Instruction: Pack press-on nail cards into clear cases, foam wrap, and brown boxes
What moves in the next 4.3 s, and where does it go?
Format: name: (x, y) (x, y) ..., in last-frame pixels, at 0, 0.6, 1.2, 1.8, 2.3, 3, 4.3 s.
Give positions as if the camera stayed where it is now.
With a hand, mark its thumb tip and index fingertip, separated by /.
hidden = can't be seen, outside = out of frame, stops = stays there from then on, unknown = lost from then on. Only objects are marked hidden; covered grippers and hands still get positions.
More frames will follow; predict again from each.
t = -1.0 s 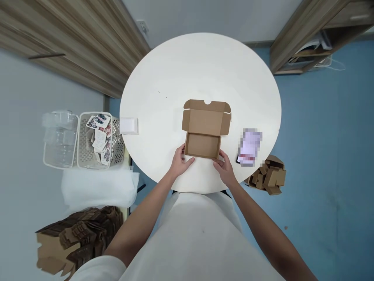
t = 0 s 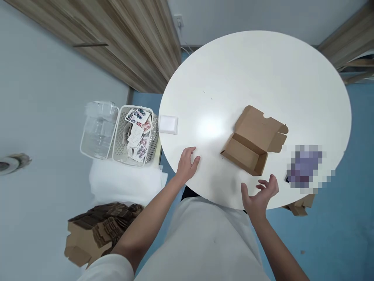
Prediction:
brown cardboard mailer box: (253, 144) (259, 138) (262, 130) (262, 130) (262, 130) (262, 130) (255, 147)
white foam-wrapped packet: (169, 124) (169, 124) (169, 124) (167, 125) (181, 125) (258, 148) (253, 163)
left hand: (198, 158)/(196, 148) (229, 154)/(231, 151) (227, 162)/(230, 154) (167, 132)/(157, 123) (172, 129)/(172, 122) (257, 159)/(248, 142) (234, 132)/(235, 133)
right hand: (241, 184)/(269, 174) (264, 170)/(270, 161) (259, 173)/(279, 165) (175, 143)/(180, 130) (182, 143)/(186, 129) (263, 164)/(262, 154) (315, 149)/(286, 139)

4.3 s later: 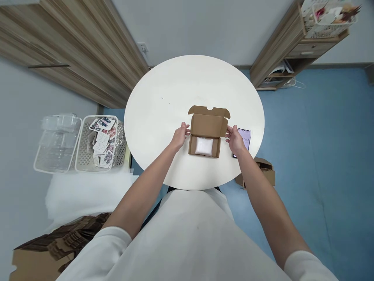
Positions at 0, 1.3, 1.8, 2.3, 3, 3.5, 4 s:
brown cardboard mailer box: (206, 135) (203, 151) (200, 153) (190, 158) (190, 157) (189, 155) (186, 166)
left hand: (182, 123)/(189, 126) (191, 157)/(191, 150) (191, 172)/(186, 153) (176, 161)/(174, 149) (171, 151)/(175, 148) (174, 154)/(176, 147) (173, 174)/(174, 163)
right hand: (236, 126)/(224, 125) (214, 160)/(214, 151) (209, 170)/(216, 154) (207, 164)/(206, 155) (206, 158)/(205, 154) (204, 160)/(205, 151) (199, 175)/(202, 165)

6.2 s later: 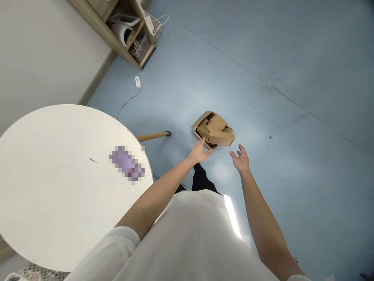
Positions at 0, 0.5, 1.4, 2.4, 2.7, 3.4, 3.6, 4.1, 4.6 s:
brown cardboard mailer box: (220, 137) (189, 165) hidden hidden hidden hidden hidden hidden hidden
left hand: (212, 151)/(206, 139) (184, 184)/(183, 170) outside outside outside outside outside outside outside
right hand: (231, 151)/(240, 144) (214, 168)/(217, 160) outside outside outside outside outside outside outside

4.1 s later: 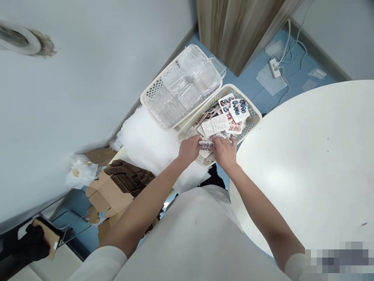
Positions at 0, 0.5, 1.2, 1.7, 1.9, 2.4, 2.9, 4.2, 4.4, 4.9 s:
purple press-on nail card: (206, 145) (207, 172) (277, 261) (307, 263) (310, 259) (305, 252) (307, 255) (312, 265) (306, 253) (266, 203)
left hand: (200, 147)/(202, 143) (201, 168)/(200, 157) (270, 268)/(261, 255) (301, 271)/(292, 250) (305, 267)/(294, 253) (314, 253)/(310, 244) (319, 250)/(308, 229) (314, 260)/(309, 247) (308, 251)/(304, 239) (258, 206)/(266, 191)
right hand: (214, 147)/(213, 143) (217, 179)/(218, 174) outside/(293, 258) outside/(321, 261) (316, 275)/(319, 256) (326, 270)/(321, 252) (328, 272)/(316, 259) (308, 277)/(327, 270) (301, 264)/(313, 256) (263, 212)/(272, 201)

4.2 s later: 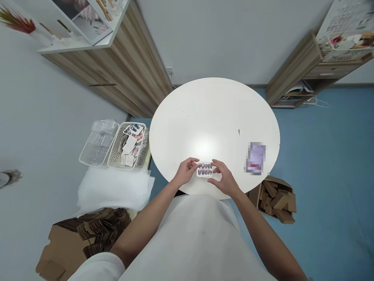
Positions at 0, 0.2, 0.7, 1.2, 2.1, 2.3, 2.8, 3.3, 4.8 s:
purple press-on nail card: (205, 169) (199, 166) (171, 159) (162, 154) (161, 151) (159, 147) stops
left hand: (198, 165)/(199, 162) (193, 163)/(194, 160) (168, 165)/(168, 153) (160, 160)/(160, 150) (158, 163)/(161, 157) (157, 158)/(159, 152) (157, 156)/(159, 151) (156, 157)/(158, 152) (113, 221)/(117, 209)
right hand: (210, 179)/(210, 164) (203, 175)/(202, 165) (174, 166)/(174, 156) (165, 160)/(165, 152) (161, 165)/(164, 158) (159, 160)/(162, 153) (159, 159)/(162, 152) (161, 158)/(164, 150) (137, 191)/(136, 187)

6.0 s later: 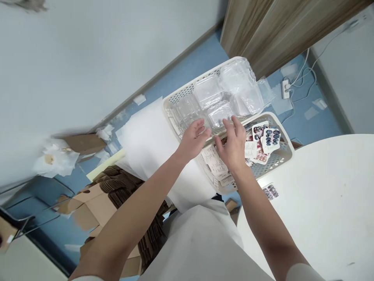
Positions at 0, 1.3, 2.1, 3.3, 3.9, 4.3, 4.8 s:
clear plastic nail case: (219, 117) (214, 210) outside outside outside outside outside
left hand: (210, 130)/(207, 119) (204, 220)/(197, 193) outside outside outside outside outside
right hand: (217, 136)/(223, 120) (221, 230)/(238, 206) outside outside outside outside outside

